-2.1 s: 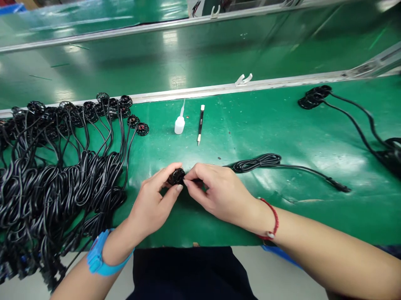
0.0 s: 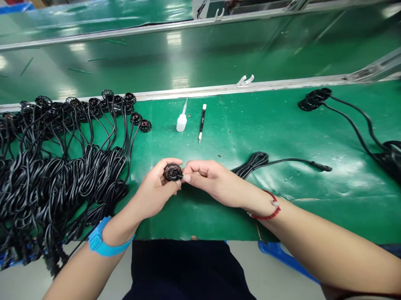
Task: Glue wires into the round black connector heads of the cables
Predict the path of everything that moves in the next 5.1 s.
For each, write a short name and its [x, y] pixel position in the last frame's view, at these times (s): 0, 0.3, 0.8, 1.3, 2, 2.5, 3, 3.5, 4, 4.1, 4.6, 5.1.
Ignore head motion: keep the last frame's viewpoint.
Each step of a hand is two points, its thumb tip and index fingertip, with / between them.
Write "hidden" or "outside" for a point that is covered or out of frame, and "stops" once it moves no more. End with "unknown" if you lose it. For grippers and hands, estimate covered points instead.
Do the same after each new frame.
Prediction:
black bundled cable with round connector head: [251, 165] [253, 164] [268, 161] [266, 166] [259, 160] [255, 159] [261, 160] [266, 161] [257, 166] [257, 165] [261, 162] [256, 164]
thin black tool with white ends: [202, 123] [202, 123] [202, 123] [213, 137] [221, 185] [212, 187] [219, 200] [245, 187] [207, 214] [203, 215] [236, 188] [224, 199]
left hand: [182, 183]/[181, 165] [185, 181]/[176, 164] [183, 182]/[178, 170] [184, 185]/[178, 169] [183, 177]/[174, 165] [184, 184]/[178, 174] unknown
right hand: [182, 177]/[186, 187] [180, 177]/[187, 185] [210, 138]/[197, 126] [208, 138]/[204, 136] [213, 187]/[217, 192] [211, 189]/[214, 199] [208, 203]/[199, 208] [222, 190]/[217, 195] [201, 204]/[196, 217] [199, 205]/[193, 217] [216, 190]/[211, 194] [205, 201]/[198, 204]

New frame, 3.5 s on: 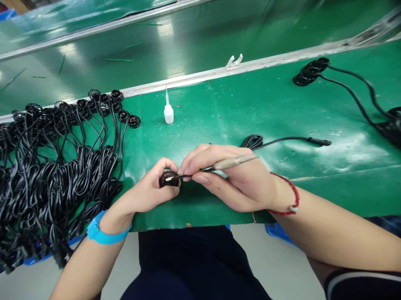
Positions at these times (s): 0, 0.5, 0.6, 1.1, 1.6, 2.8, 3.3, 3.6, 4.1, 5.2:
black bundled cable with round connector head: [251, 142] [242, 149] [242, 148] [245, 144] [239, 147] [245, 142] [239, 146] [238, 148] [244, 148] [246, 147]
thin black tool with white ends: [212, 168] [184, 199] [180, 201] [202, 171] [190, 182] [198, 154] [191, 185] [187, 201] [190, 176] [187, 178]
left hand: [180, 189]/[177, 174] [183, 191]/[177, 181] [182, 188]/[176, 179] [174, 185]/[170, 170] [180, 189]/[173, 176] [175, 185]/[171, 171] [178, 185]/[170, 172] [181, 186]/[172, 173] [175, 180]/[170, 169] [175, 176]/[165, 164]
right hand: [197, 175]/[191, 180] [183, 192]/[180, 204] [181, 192]/[177, 204] [192, 175]/[187, 180] [182, 187]/[177, 191] [192, 161]/[184, 168] [189, 186]/[180, 195] [185, 195]/[179, 205] [182, 176]/[176, 181] [180, 178]/[170, 183]

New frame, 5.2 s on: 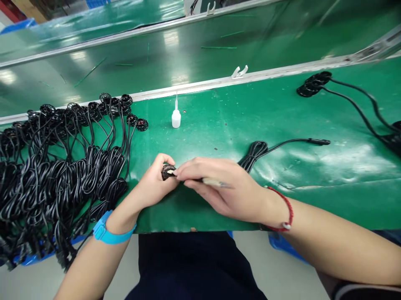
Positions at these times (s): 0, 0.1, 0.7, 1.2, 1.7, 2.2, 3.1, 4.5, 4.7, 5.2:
thin black tool with white ends: [199, 179] [216, 168] [212, 182] [218, 181] [204, 189] [195, 190] [194, 194] [198, 191] [221, 164] [189, 131]
right hand: [190, 181]/[180, 184] [200, 174]/[190, 175] [196, 180]/[186, 182] [195, 181]/[189, 183] [183, 187]/[182, 186] [186, 182]/[181, 192] [184, 187]/[178, 195] [186, 189]/[182, 196] [202, 164]/[192, 166] [184, 174]/[180, 173]

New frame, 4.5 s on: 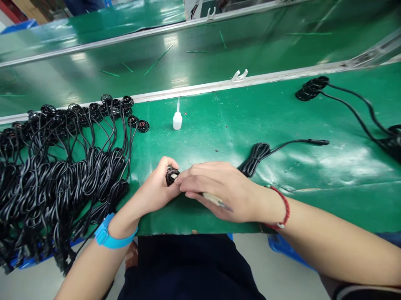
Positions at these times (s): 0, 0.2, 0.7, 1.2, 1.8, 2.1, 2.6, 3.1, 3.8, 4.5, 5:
black bundled cable with round connector head: [254, 157] [259, 150] [254, 156] [253, 156] [253, 155] [253, 155] [251, 154] [248, 154] [247, 157] [254, 157] [255, 163]
thin black tool with white ends: [200, 193] [224, 166] [190, 134] stops
left hand: [185, 186]/[177, 172] [182, 179]/[174, 167] [180, 177]/[170, 162] [175, 181]/[175, 160] [173, 168]/[181, 162] [179, 176]/[182, 165] [178, 171]/[179, 162] [179, 175]/[181, 158] [176, 172]/[183, 164] [169, 163]/[170, 158] [163, 160]/[164, 155]
right hand: [190, 191]/[184, 198] [206, 166]/[196, 168] [186, 176]/[182, 175] [185, 174]/[184, 179] [189, 170]/[185, 176] [190, 169]/[184, 174] [187, 168]/[184, 172] [186, 167]/[186, 173] [184, 170]/[188, 179] [187, 172]/[180, 178] [187, 136]/[185, 125]

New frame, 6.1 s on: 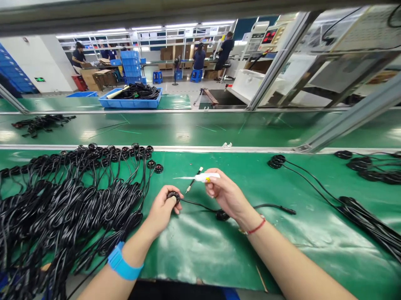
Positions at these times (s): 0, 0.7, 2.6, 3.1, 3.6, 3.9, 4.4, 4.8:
black bundled cable with round connector head: [223, 215] [243, 204] [218, 198] stops
small white glue bottle: [206, 178] [211, 178] [226, 199] stops
left hand: [177, 197]/[177, 193] [178, 199]/[177, 197] [180, 203]/[184, 197] stops
right hand: [208, 177]/[207, 176] [217, 172]/[214, 180] [223, 206]/[218, 192] [223, 204]/[217, 186] [224, 204]/[219, 185] [224, 205]/[219, 186] [223, 204]/[218, 188] [221, 205]/[217, 189]

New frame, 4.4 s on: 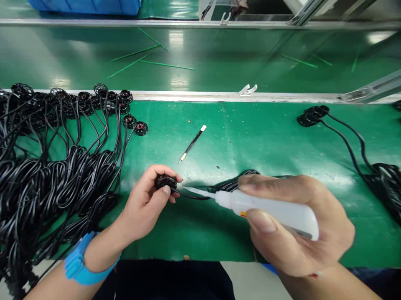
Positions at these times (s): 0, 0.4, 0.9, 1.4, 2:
black bundled cable with round connector head: [232, 183] [232, 183] [233, 183] [229, 190] [223, 199]
small white glue bottle: [266, 211] [265, 211] [262, 210] [239, 147] [168, 126]
left hand: [168, 185]/[175, 178] [169, 185]/[176, 178] [169, 184]/[175, 178] [166, 180]/[169, 175] [157, 189]/[165, 180]
right hand: [247, 208]/[248, 185] [244, 208]/[246, 186] [240, 209]/[244, 190] [235, 152]/[241, 146] [163, 130]/[169, 122]

